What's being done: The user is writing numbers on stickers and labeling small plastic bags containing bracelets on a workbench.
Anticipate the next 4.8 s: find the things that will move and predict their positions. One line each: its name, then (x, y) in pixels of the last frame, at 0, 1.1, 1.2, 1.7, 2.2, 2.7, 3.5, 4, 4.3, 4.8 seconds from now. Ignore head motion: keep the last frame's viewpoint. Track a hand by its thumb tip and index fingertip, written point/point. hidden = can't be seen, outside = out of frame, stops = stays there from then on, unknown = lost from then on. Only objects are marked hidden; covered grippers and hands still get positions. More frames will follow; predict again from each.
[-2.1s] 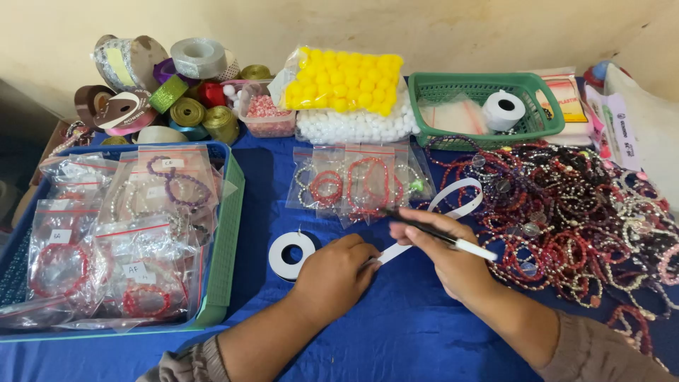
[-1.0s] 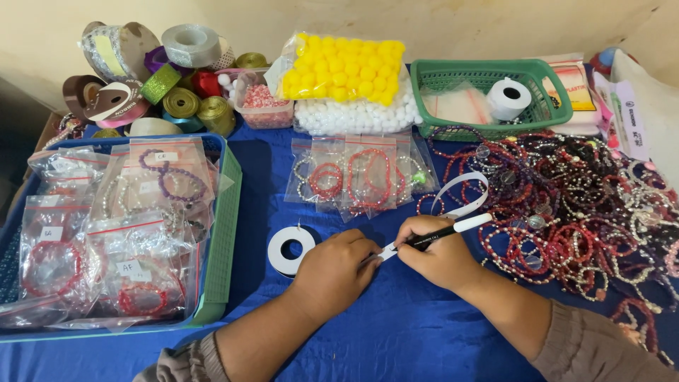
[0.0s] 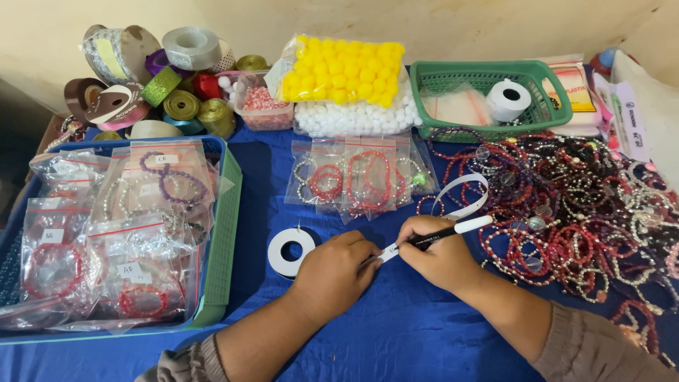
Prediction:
black marker with white cap: (443, 232) (451, 186) (433, 192) (419, 175) (435, 172) stops
white sticker strip on a roll: (389, 251) (411, 246) (415, 247) (422, 257) (399, 257) (411, 218) (411, 214) stops
small white numbered sticker: hidden hidden hidden (397, 262) (394, 255) (382, 252) (380, 252) (384, 251) (385, 250) (398, 236)
left hand: (379, 265)/(374, 260) (388, 270)/(381, 257) (389, 267)/(381, 259) (387, 271)/(377, 269) (386, 264)/(376, 263) (379, 259)/(379, 251) (380, 256)/(379, 251) (382, 257)/(384, 247) (383, 259)/(385, 248) (378, 257)/(380, 239)
right hand: (401, 244)/(407, 245) (422, 212)/(432, 223) (422, 216)/(428, 213) (420, 197)/(426, 178) (400, 239)/(406, 233) (391, 254)/(393, 242) (385, 260)/(388, 236) (391, 252)/(393, 226) (394, 250)/(395, 223) (402, 240)/(404, 218)

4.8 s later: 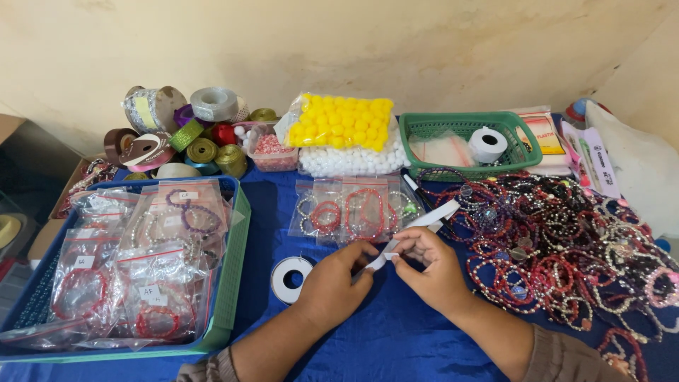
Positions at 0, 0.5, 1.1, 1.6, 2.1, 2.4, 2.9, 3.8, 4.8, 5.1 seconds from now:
white sticker strip on a roll: (403, 233) (409, 234) (411, 230) (440, 209) stops
small white numbered sticker: (390, 256) (383, 261) (381, 259) (386, 212) (381, 188) (383, 189) (382, 203) (376, 244) stops
clear zip bag with bright red bracelet: (365, 211) (365, 211) (365, 211) (365, 211) (364, 216) (366, 214) (372, 223) (373, 258) (383, 261) (381, 259)
left hand: (371, 273)/(373, 257) (386, 272)/(382, 259) (378, 267)/(372, 262) (362, 229)/(353, 200) (360, 208)/(344, 198) (361, 199)/(349, 194) (359, 204)/(373, 203) (355, 244)/(370, 237) (367, 254)/(379, 240) (371, 254)/(378, 238)
right hand: (394, 259)/(395, 239) (389, 267)/(394, 242) (389, 262)/(390, 237) (396, 214)/(401, 195) (390, 192)/(396, 175) (394, 189)/(397, 174) (394, 206)/(397, 186) (385, 245)/(387, 222) (382, 248)/(387, 223) (380, 248)/(391, 221)

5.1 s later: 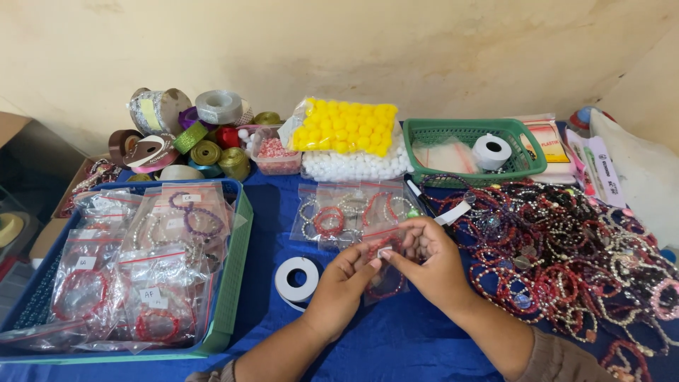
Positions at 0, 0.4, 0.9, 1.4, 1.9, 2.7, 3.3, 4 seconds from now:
white sticker strip on a roll: (450, 215) (450, 215) (450, 215) (450, 215) (450, 215) (450, 215) (450, 215) (406, 249)
small white numbered sticker: (384, 253) (379, 252) (370, 245) (365, 234) (288, 204) (226, 203) (181, 203) (181, 203)
clear zip bag with bright red bracelet: (386, 266) (381, 265) (373, 258) (367, 249) (292, 220) (204, 204) (185, 216) (185, 216)
left hand: (376, 261)/(384, 245) (366, 251)/(379, 243) (356, 247)/(366, 236) (348, 256)/(334, 221) (252, 246)/(246, 203) (164, 218)/(133, 187) (239, 235)/(220, 196) (376, 286)/(369, 268)
right hand: (386, 255)/(397, 228) (392, 250)/(405, 223) (394, 249)/(402, 243) (388, 252)/(381, 240) (314, 226)/(302, 208) (216, 205)/(201, 187) (274, 225)/(264, 206) (450, 225)/(448, 221)

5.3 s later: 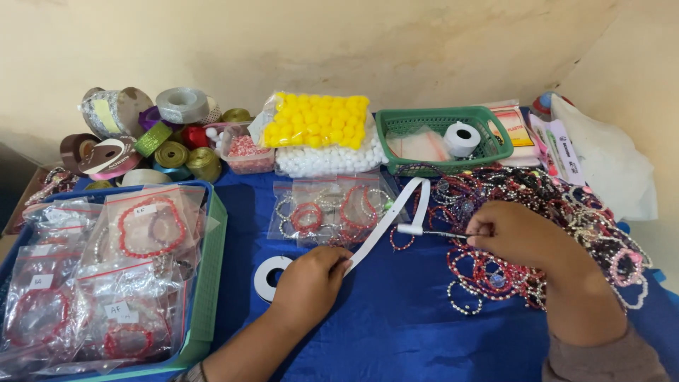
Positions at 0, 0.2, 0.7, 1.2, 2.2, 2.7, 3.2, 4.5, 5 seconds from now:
black marker with white cap: (437, 232) (420, 229) (419, 257) (418, 266) (421, 253) (413, 225) (405, 231) (405, 232) (419, 219)
white sticker strip on a roll: (378, 233) (377, 241) (368, 254) (368, 260) (376, 253) (369, 261) (368, 262) (368, 261) (372, 256)
left hand: (348, 263)/(348, 257) (349, 266)/(348, 260) (348, 267)/(349, 263) (350, 268)/(350, 265) (358, 272)/(356, 265) stops
right hand: (467, 245)/(472, 239) (456, 244)/(451, 237) (382, 246)/(373, 239) (379, 254)/(380, 246) (387, 237)/(375, 227) (373, 243)/(384, 241) (363, 248)/(380, 250) (365, 246)/(381, 248) (372, 232)/(388, 237)

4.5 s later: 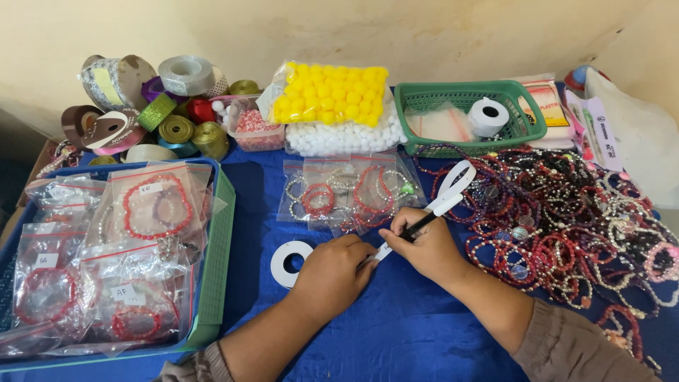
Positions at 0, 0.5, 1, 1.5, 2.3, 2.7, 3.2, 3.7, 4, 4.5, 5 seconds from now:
black marker with white cap: (424, 221) (440, 207) (412, 213) (393, 258) hidden hidden hidden hidden hidden hidden hidden
white sticker strip on a roll: (384, 250) (388, 246) (386, 224) (395, 214) (397, 217) (394, 214) (395, 215) (396, 215) (397, 215) (397, 217) (414, 217)
small white numbered sticker: hidden (387, 247) (374, 235) (371, 228) (380, 246) (381, 247) (383, 246) (384, 245) (387, 244) (399, 234) (392, 240)
left hand: (376, 266)/(373, 258) (375, 265)/(372, 256) (363, 248)/(365, 238) (359, 241)/(360, 238) (372, 255)/(376, 245) (373, 256)/(378, 244) (375, 255)/(381, 242) (375, 256)/(383, 239) (376, 256)/(386, 237) (373, 253)/(379, 229) (387, 251)/(380, 233)
right hand: (382, 235)/(399, 238) (389, 221)/(406, 226) (418, 244)/(411, 230) (409, 268)/(405, 252) (382, 259)/(389, 236) (380, 256)/(387, 230) (383, 253)/(389, 228) (389, 248)/(392, 223) (392, 246)/(394, 222) (398, 240)/(403, 218) (395, 250)/(396, 217)

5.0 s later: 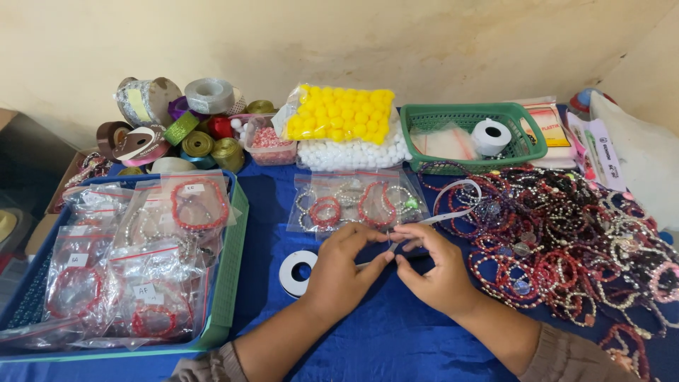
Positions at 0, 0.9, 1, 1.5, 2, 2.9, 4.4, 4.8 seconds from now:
white sticker strip on a roll: (414, 225) (392, 267) stops
small white numbered sticker: (394, 247) (394, 214) (391, 202) (389, 186) (392, 186) (382, 251) stops
clear zip bag with dark red bracelet: (377, 204) (377, 204) (377, 204) (375, 214) (374, 201) (376, 260) stops
left hand: (389, 257)/(382, 240) (361, 219)/(358, 199) (362, 210)/(351, 193) (369, 209)/(354, 195) (370, 189)/(369, 172) (362, 255)/(377, 242) (374, 262)/(385, 241) (372, 260)/(379, 243)
right hand: (397, 257)/(397, 225) (403, 216)/(408, 193) (401, 203)/(406, 181) (396, 194)/(403, 171) (403, 191)/(410, 168) (393, 253)/(394, 229) (384, 256)/(391, 231) (385, 257)/(392, 228)

